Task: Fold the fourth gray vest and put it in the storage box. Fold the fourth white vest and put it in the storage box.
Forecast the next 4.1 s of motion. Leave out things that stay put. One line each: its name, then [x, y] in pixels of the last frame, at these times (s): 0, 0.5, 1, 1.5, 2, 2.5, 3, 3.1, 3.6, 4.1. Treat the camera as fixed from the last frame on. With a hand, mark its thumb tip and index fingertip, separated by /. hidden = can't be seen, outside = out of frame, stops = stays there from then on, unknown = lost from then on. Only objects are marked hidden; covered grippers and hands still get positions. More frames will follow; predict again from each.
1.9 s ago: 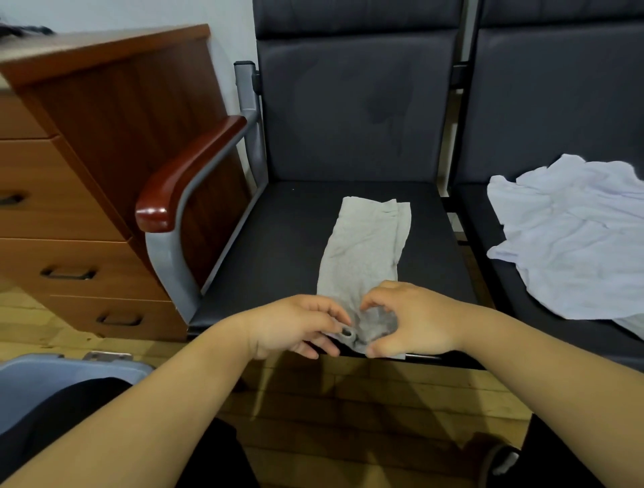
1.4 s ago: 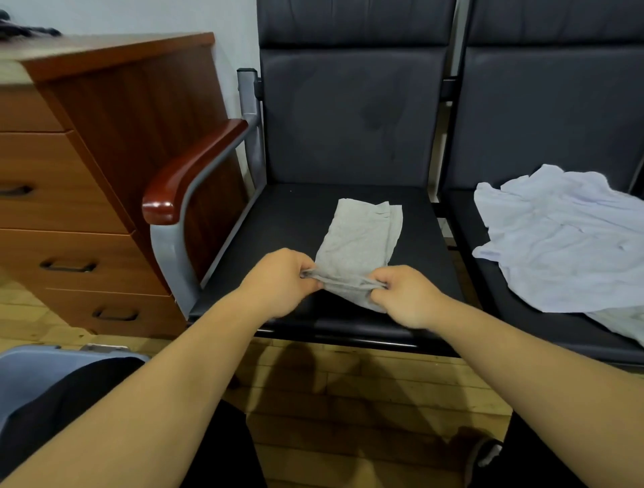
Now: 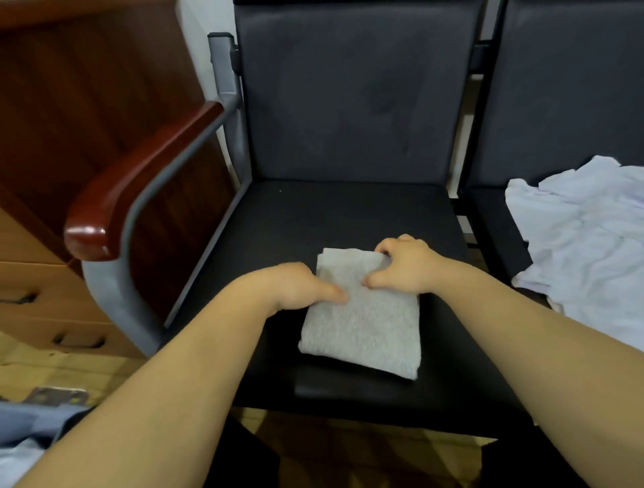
gray vest: [362, 314] [277, 299] outside outside outside outside hidden hidden hidden hidden
white vest: [589, 241] [589, 241] [589, 241] [589, 241] [589, 241] [589, 241] [589, 241] [589, 241] [589, 241] outside
left hand: [347, 294]/[324, 296] [238, 273]/[235, 265] outside outside [1, 428]/outside [245, 327]/[238, 277] [525, 270]/[516, 210] [565, 281]/[559, 231] [560, 306]/[575, 287] [548, 257]/[548, 263]
right hand: [362, 282]/[374, 260] [304, 272]/[300, 254] outside outside/[5, 432] [31, 426]/[28, 384] [280, 346]/[278, 294] [587, 294]/[583, 252] [632, 304]/[625, 264] [626, 365]/[618, 316] outside

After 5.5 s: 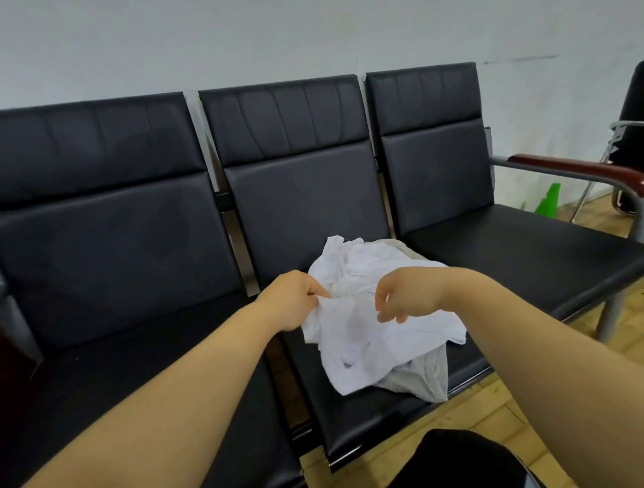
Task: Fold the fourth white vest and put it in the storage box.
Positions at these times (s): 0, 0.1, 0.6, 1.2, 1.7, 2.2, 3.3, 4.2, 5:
white vest: [367, 317] [361, 317] [354, 306] [288, 282] [97, 364] [11, 400] outside outside outside
left hand: [310, 297]/[334, 300] [308, 293]/[326, 288] [285, 225]/[298, 211] [235, 206]/[245, 211] outside outside outside outside outside
right hand: [380, 316]/[384, 316] [370, 325]/[372, 313] [351, 261]/[363, 269] [297, 154]/[293, 168] [90, 234]/[85, 205] [66, 262]/[89, 249] outside outside/[8, 229] [14, 258]/[30, 256]

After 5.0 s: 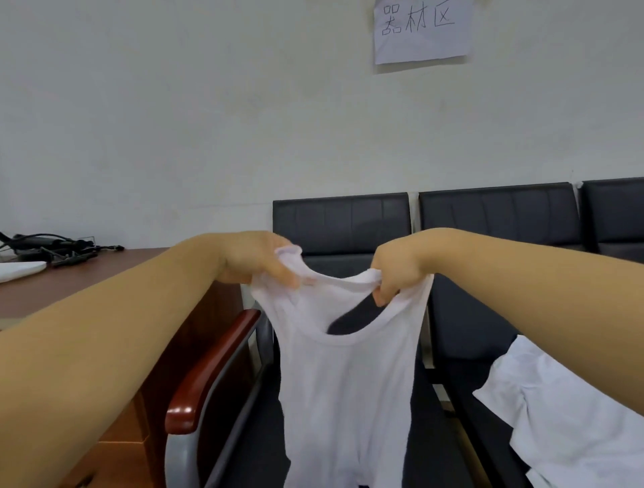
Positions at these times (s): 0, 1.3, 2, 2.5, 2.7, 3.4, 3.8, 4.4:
white vest: [347, 382] [339, 356] [337, 351] [328, 304] [328, 282] [348, 449] [348, 458] outside
left hand: [296, 293]/[295, 278] [298, 293]/[303, 288] [286, 303]/[291, 293] [311, 237]/[313, 230] [318, 223]/[322, 219] [321, 485]/[310, 487] [318, 486]/outside outside
right hand: [381, 303]/[384, 303] [368, 283]/[358, 283] [364, 303]/[361, 298] [358, 242]/[357, 245] [363, 242]/[360, 243] outside [378, 486]/outside outside

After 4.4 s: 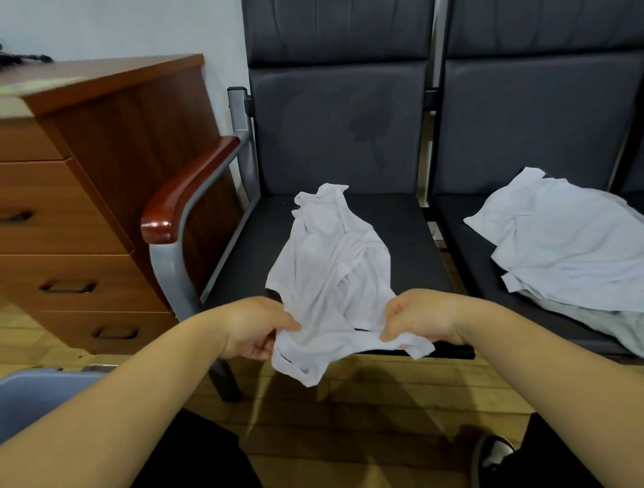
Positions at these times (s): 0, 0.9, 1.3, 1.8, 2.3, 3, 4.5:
white vest: [334, 282] [321, 277] [324, 283] [349, 288] [356, 290] [339, 287] [335, 264]
left hand: [299, 329]/[304, 326] [266, 266]/[267, 271] [255, 256]/[263, 251] [277, 292]/[278, 290] [276, 292]/[266, 300] [305, 219]/[298, 229] [269, 204]/[267, 200]
right hand: [381, 339]/[398, 334] [346, 260]/[349, 263] [361, 243]/[355, 244] [409, 279]/[407, 274] [423, 282]/[423, 281] [336, 209]/[332, 203] [355, 210]/[366, 204]

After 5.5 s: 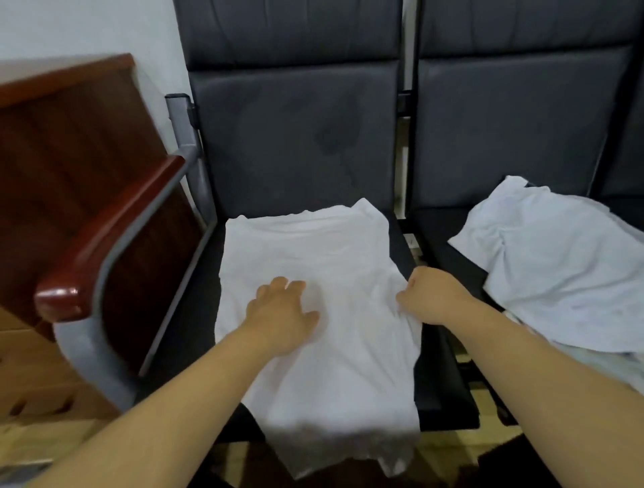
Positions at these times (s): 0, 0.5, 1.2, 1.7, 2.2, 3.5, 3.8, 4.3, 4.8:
white vest: [327, 317] [340, 327] [344, 348] [332, 347] [330, 371] [328, 299] [328, 295] [324, 289] [314, 304]
left hand: [314, 309]/[300, 279] [337, 343]/[320, 310] [340, 409]/[342, 418] [313, 458]/[296, 435] [266, 432]/[287, 413] [268, 250]/[267, 234] [274, 255]/[276, 235] [295, 364]/[294, 350] [218, 369]/[226, 381]
right hand: [401, 295]/[412, 298] [429, 310]/[418, 308] [398, 442]/[408, 459] [364, 487]/[364, 480] [379, 441]/[359, 452] [360, 272]/[360, 285] [381, 244]/[364, 247] [379, 350]/[367, 330] [388, 349]/[394, 365]

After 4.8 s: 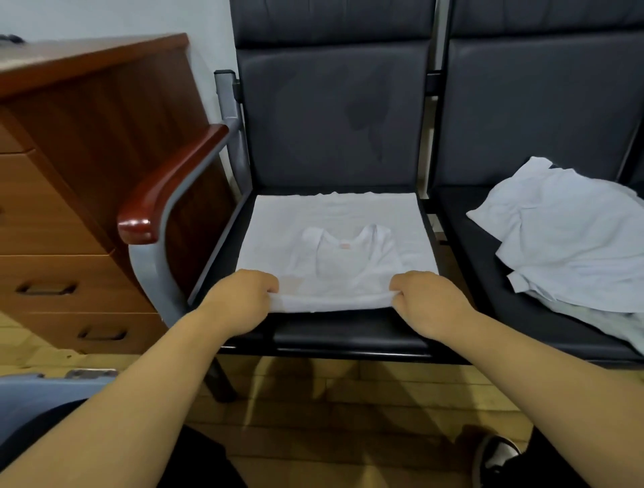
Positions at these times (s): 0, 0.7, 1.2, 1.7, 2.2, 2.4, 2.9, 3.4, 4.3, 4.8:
white vest: [337, 254] [322, 257] [319, 250] [325, 249] [328, 258] [331, 256] [327, 260] [345, 294] [335, 241] [334, 190]
left hand: [254, 294]/[261, 303] [243, 239]/[249, 245] [306, 280]/[303, 253] [252, 275]/[275, 273] [240, 228]/[246, 226] [246, 219]/[253, 218] [295, 239]/[289, 226] [324, 259]/[330, 258] [304, 206]/[310, 187] [295, 134]/[305, 132]
right hand: [401, 292]/[405, 304] [368, 222]/[370, 228] [364, 278]/[345, 249] [395, 266]/[394, 273] [400, 226]/[396, 231] [397, 224]/[390, 227] [358, 239]/[356, 236] [359, 278]/[360, 287] [357, 225]/[346, 191] [353, 160]/[368, 154]

